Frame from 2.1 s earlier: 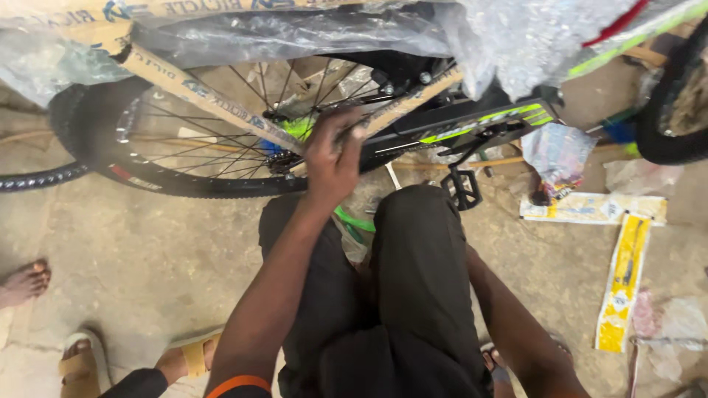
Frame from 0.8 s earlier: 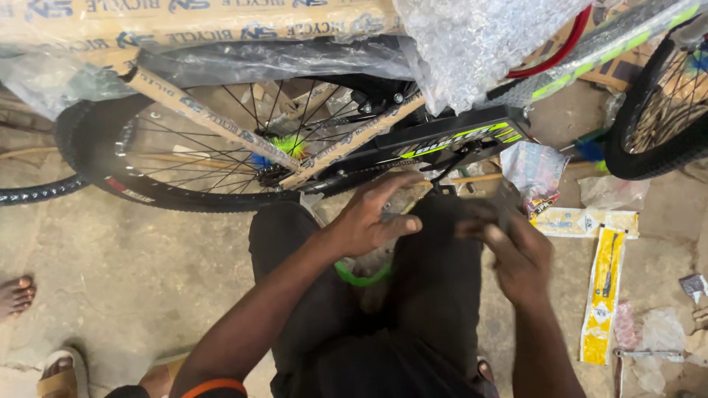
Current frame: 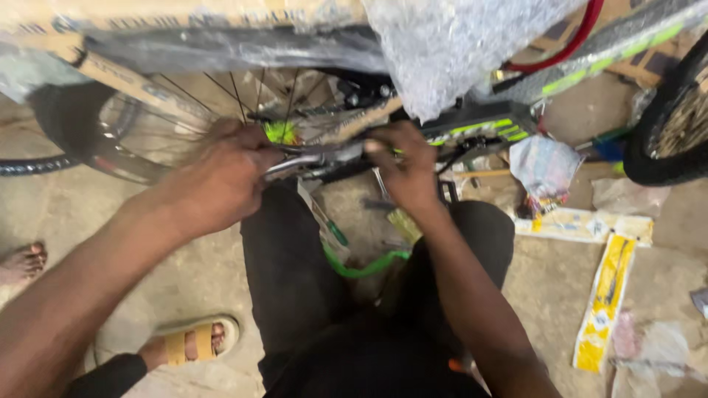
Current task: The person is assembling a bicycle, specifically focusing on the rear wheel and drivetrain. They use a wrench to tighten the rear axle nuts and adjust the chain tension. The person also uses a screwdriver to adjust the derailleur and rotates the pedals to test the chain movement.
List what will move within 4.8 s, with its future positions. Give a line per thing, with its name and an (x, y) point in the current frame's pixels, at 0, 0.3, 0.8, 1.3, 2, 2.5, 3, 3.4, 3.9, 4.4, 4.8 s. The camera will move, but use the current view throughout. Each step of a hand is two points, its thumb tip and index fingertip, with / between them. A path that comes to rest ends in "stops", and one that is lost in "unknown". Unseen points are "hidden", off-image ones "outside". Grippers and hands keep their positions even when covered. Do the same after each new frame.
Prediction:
metal pliers: (304, 164) (318, 111) (336, 116) (343, 110) (343, 114) (350, 119) (339, 118) (343, 114) (346, 121) (332, 147) (370, 216)
left hand: (253, 181)/(268, 174) (271, 117)/(270, 116) (288, 127)/(281, 127) (299, 137)/(299, 64) (292, 120)/(294, 70) (323, 129)/(291, 110) (309, 129)/(285, 116) (310, 129)/(287, 111) (300, 138)/(294, 100) (311, 164)/(285, 137) (379, 254)/(369, 231)
right hand: (370, 148)/(375, 137) (405, 131)/(417, 123) (403, 126)/(414, 118) (411, 124)/(425, 121) (380, 123)/(392, 115) (373, 123)/(386, 109) (372, 125)/(386, 106) (372, 123)/(389, 104) (370, 125)/(396, 101) (364, 145)/(378, 130) (347, 212)/(341, 219)

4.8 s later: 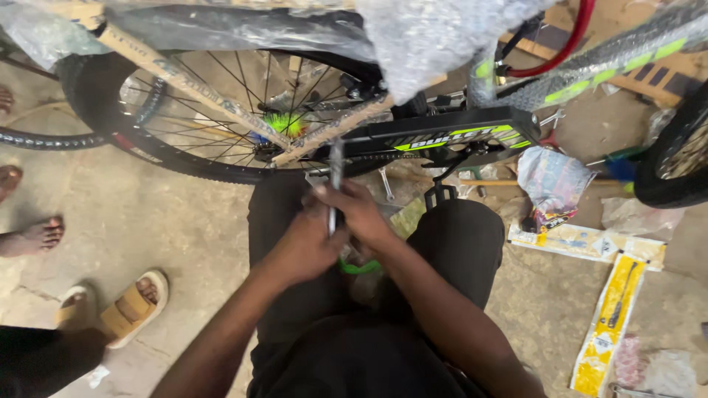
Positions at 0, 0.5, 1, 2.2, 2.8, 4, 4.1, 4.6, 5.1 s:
metal pliers: (334, 186) (387, 205) (365, 204) stops
green-handled screwdriver: (338, 220) (338, 220) hidden (337, 138) (319, 138) (351, 126) (362, 124) (370, 130) (369, 162)
right hand: (324, 186)/(320, 194) (396, 214)/(405, 212) (338, 221)/(339, 218) (356, 173)/(363, 158) (337, 169)/(348, 154) (367, 169)/(373, 130) (372, 170)/(376, 131) (383, 154)/(384, 127) (382, 188)/(386, 176)

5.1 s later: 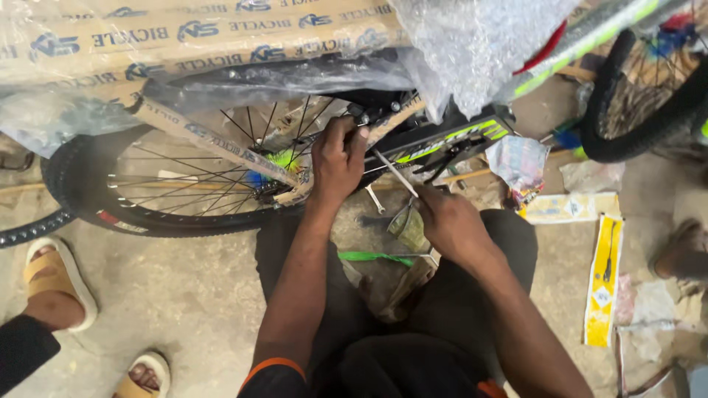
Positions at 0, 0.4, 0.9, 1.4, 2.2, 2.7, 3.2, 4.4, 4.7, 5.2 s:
green-handled screwdriver: (405, 182) (379, 190) (372, 216) (378, 221) (375, 231) (403, 186) (396, 178) (380, 161) (379, 155) (402, 186)
left hand: (365, 130)/(356, 123) (377, 120)/(364, 122) (369, 118)/(364, 119) (367, 117)/(365, 119) (356, 114)/(353, 113) (355, 129)/(355, 124) (355, 129)/(353, 125) (354, 140)/(354, 130) (354, 148)/(354, 122) (356, 135)/(355, 130)
right hand: (419, 203)/(417, 191) (392, 218)/(380, 204) (387, 225)/(381, 220) (395, 235)/(383, 222) (398, 245)/(383, 232) (428, 219)/(421, 193) (410, 211)/(409, 181) (399, 197)/(390, 165) (393, 187)/(390, 161) (417, 218)/(417, 194)

